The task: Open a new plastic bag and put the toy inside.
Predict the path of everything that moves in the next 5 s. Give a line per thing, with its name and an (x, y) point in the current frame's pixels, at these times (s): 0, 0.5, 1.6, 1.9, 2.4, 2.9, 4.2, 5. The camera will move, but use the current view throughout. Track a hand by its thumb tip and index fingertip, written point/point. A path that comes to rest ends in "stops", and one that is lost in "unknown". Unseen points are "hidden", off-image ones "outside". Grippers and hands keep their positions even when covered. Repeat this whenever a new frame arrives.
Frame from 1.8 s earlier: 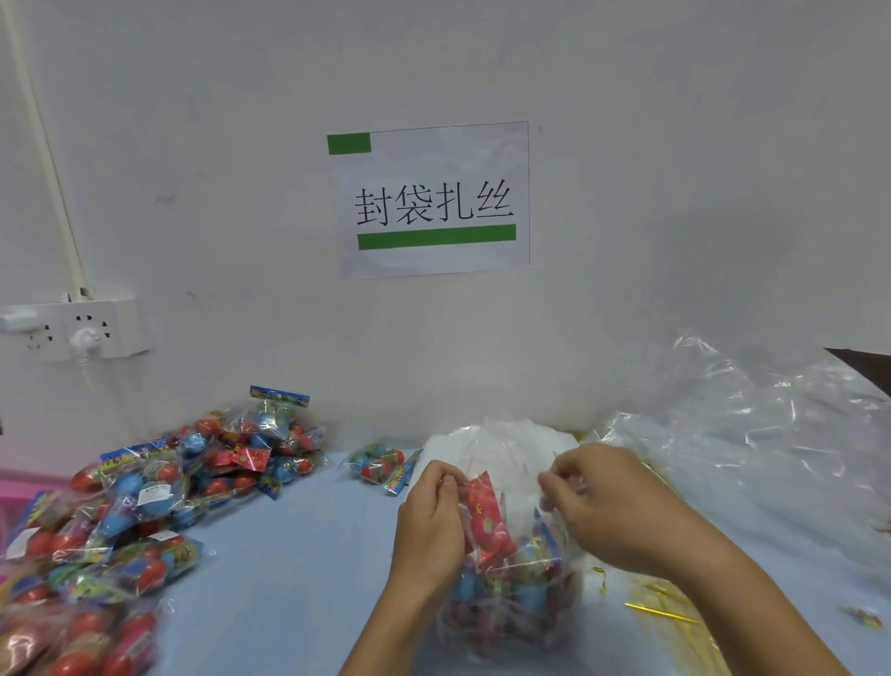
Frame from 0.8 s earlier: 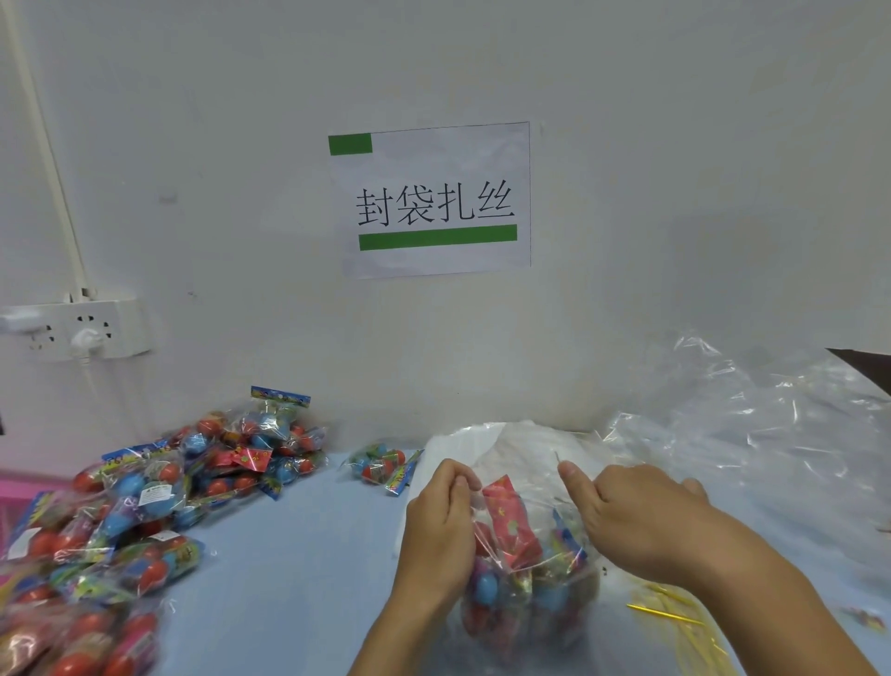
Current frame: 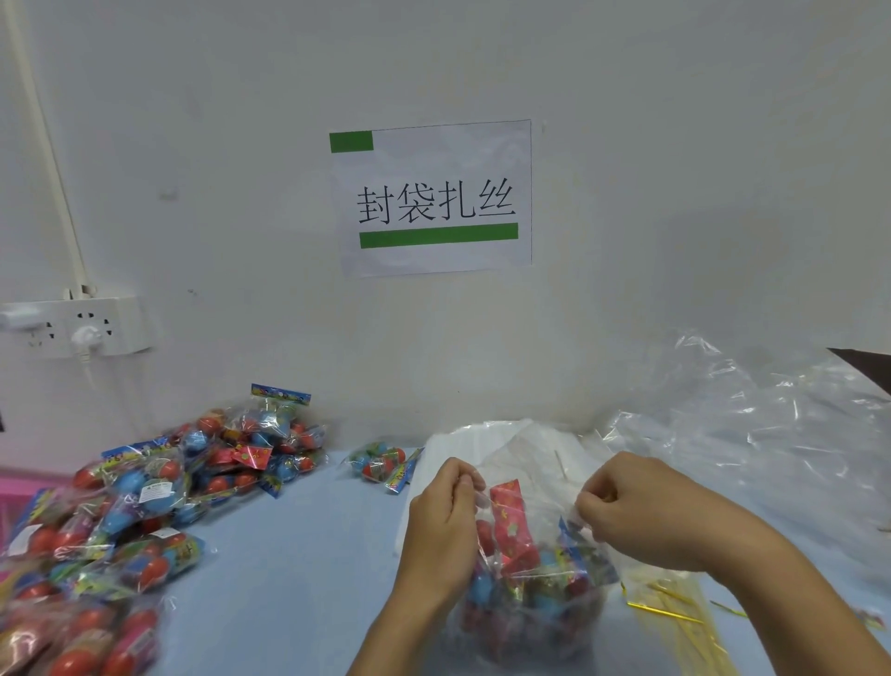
clear plastic bag of toy egg packets: (530, 574) (534, 574) (531, 574) (531, 575) (515, 564) (524, 572) (525, 563) (492, 535)
left hand: (459, 469)/(480, 494) (465, 471)/(486, 496) (470, 471)/(492, 494) (468, 469)/(489, 491) (432, 476)/(460, 480) (492, 474)/(477, 461) (515, 444)/(502, 445) (473, 483)/(488, 459)
right hand: (587, 495)/(601, 522) (600, 500)/(612, 550) (573, 516)/(566, 526) (584, 511)/(556, 490) (615, 399)/(585, 393) (551, 485)/(545, 479) (513, 473)/(509, 465) (489, 481)/(499, 431)

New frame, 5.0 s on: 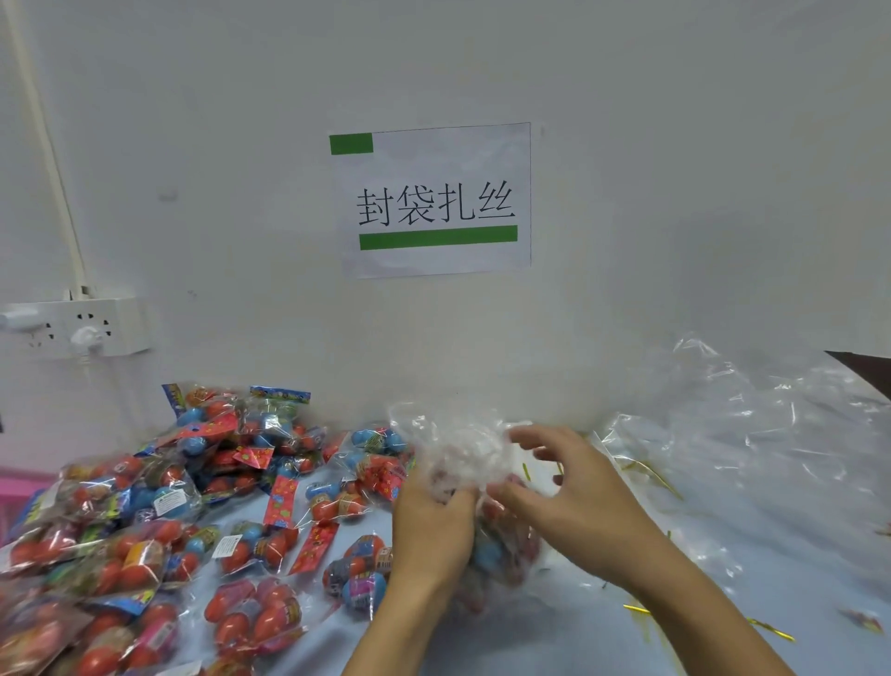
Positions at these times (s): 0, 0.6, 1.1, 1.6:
clear plastic bag of toy egg packets: (490, 537) (514, 535) (525, 540) (525, 536)
left hand: (471, 485)/(487, 461) (499, 509)/(522, 463) (529, 495)/(513, 444) (526, 500)/(505, 447)
right hand: (487, 483)/(497, 433) (482, 574)/(462, 522) (496, 541)/(482, 547) (494, 528)/(481, 520)

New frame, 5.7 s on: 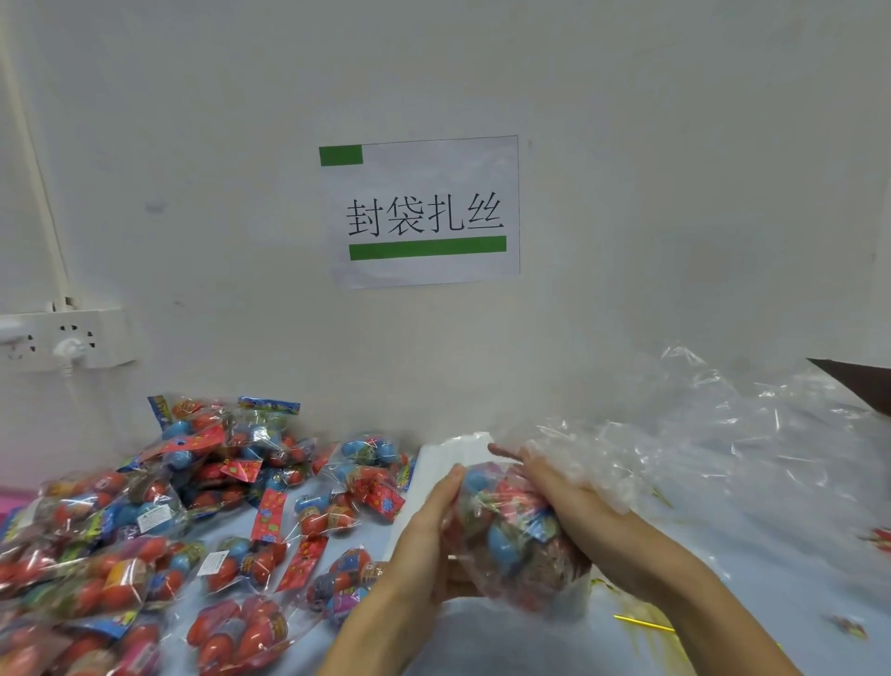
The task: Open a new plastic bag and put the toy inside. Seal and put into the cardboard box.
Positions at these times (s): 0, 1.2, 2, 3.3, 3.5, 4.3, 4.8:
clear plastic bag of toy egg packets: (518, 535) (483, 611) (502, 600) (505, 596) (507, 595) (514, 608) (512, 599)
gold twist tie: hidden hidden hidden (664, 589) (661, 570) (555, 557) (514, 524)
left hand: (472, 469)/(512, 497) (458, 482)/(450, 459) (511, 527)/(510, 511) (493, 515)/(489, 503) (493, 516)/(492, 505) (514, 528)/(511, 517) (500, 513)/(507, 508)
right hand: (515, 442)/(483, 460) (454, 525)/(472, 578) (487, 493)/(468, 502) (698, 590)/(690, 594) (678, 570)/(683, 573) (542, 482)/(536, 472) (513, 522)/(503, 513)

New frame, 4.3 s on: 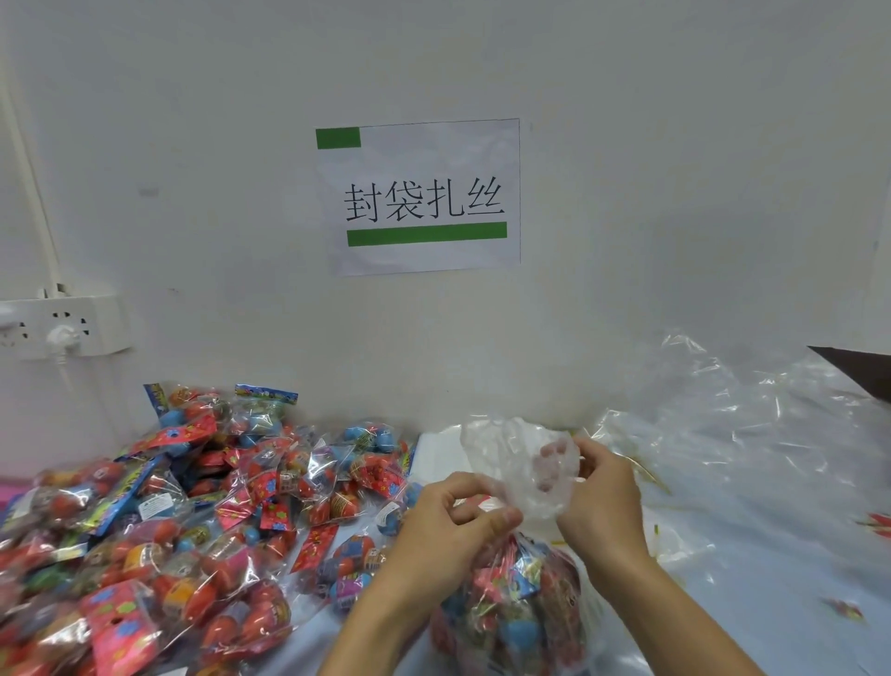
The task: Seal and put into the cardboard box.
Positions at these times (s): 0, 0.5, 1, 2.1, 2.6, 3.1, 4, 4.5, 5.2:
clear plastic bag of toy egg packets: (515, 592) (513, 584) (515, 582) (510, 585) (508, 585) (509, 581) (512, 571) (517, 579) (520, 574)
gold twist tie: (555, 542) (515, 510) (509, 510) (503, 513) (496, 517) (495, 513) (494, 498) (490, 502) (501, 500)
left hand: (515, 514)/(512, 503) (501, 499)/(508, 494) (505, 497)/(511, 494) (499, 493)/(510, 485) (498, 497)/(505, 505) (498, 499)/(496, 489) (497, 507)/(486, 494) (509, 509)/(497, 498) (501, 500)/(507, 501)
right hand: (543, 468)/(537, 458) (514, 508)/(503, 499) (514, 517)/(502, 519) (503, 511)/(499, 518) (495, 516)/(496, 524) (496, 513)/(494, 520) (499, 494)/(501, 511) (499, 502)/(512, 530) (495, 496)/(504, 523)

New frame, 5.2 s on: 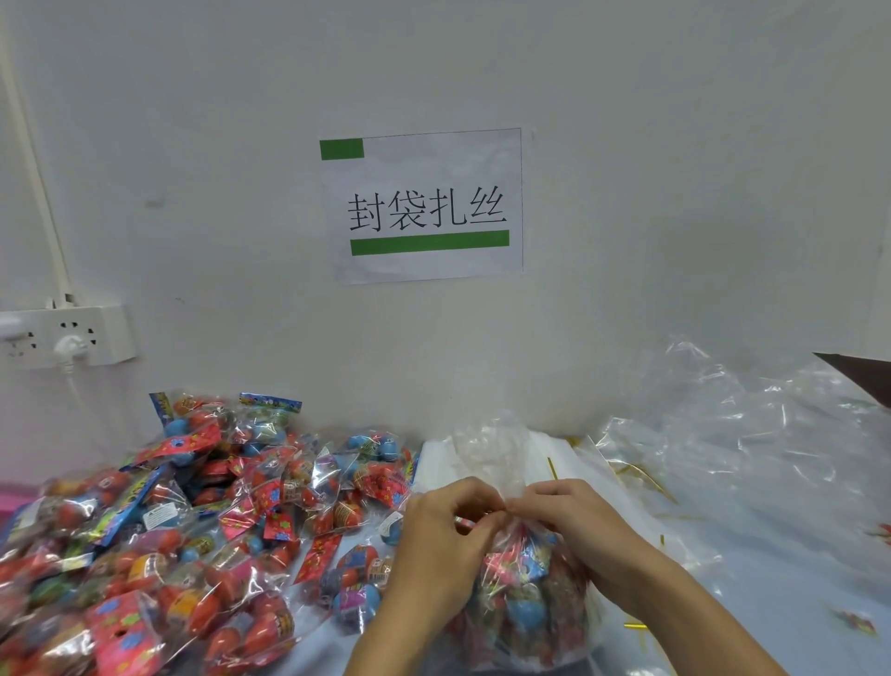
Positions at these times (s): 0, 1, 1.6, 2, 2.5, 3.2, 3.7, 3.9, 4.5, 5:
left hand: (505, 510)/(511, 511) (507, 502)/(521, 509) (506, 497)/(514, 513) (499, 498)/(511, 510) (501, 505)/(507, 512) (485, 506)/(482, 514) (500, 509)/(497, 513) (506, 508)/(505, 504) (503, 497)/(499, 515) (497, 510)/(498, 515)
right hand: (499, 506)/(508, 533) (500, 495)/(518, 529) (499, 491)/(504, 524) (501, 486)/(498, 518) (501, 484)/(507, 539) (490, 487)/(494, 533) (500, 491)/(498, 533) (496, 494)/(496, 525) (498, 498)/(503, 528) (497, 493)/(486, 520)

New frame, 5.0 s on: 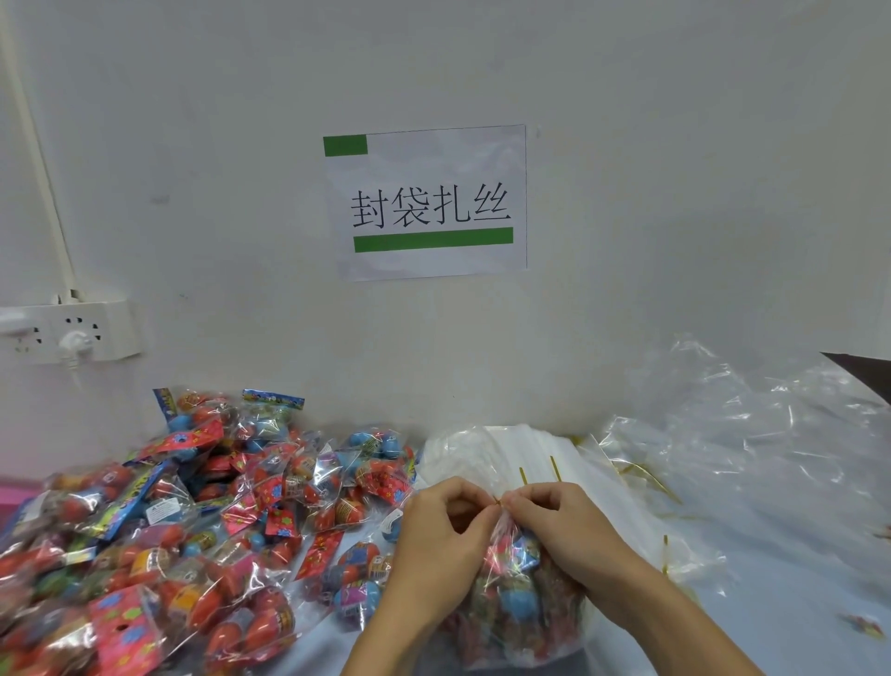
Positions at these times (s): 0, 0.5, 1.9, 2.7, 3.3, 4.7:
clear plastic bag of toy egg packets: (519, 585) (521, 586) (516, 578) (518, 579) (499, 591) (559, 547)
gold twist tie: (498, 502) (503, 501) (499, 495) (503, 499) (486, 508) (552, 475)
left hand: (499, 508)/(500, 513) (505, 500)/(509, 507) (492, 508)/(495, 497) (497, 500)/(510, 509) (476, 506)/(487, 532) (568, 505)/(565, 469)
right hand: (499, 492)/(488, 518) (505, 502)/(501, 522) (503, 479)/(506, 507) (503, 485)/(494, 503) (489, 487)/(494, 506) (551, 452)/(554, 481)

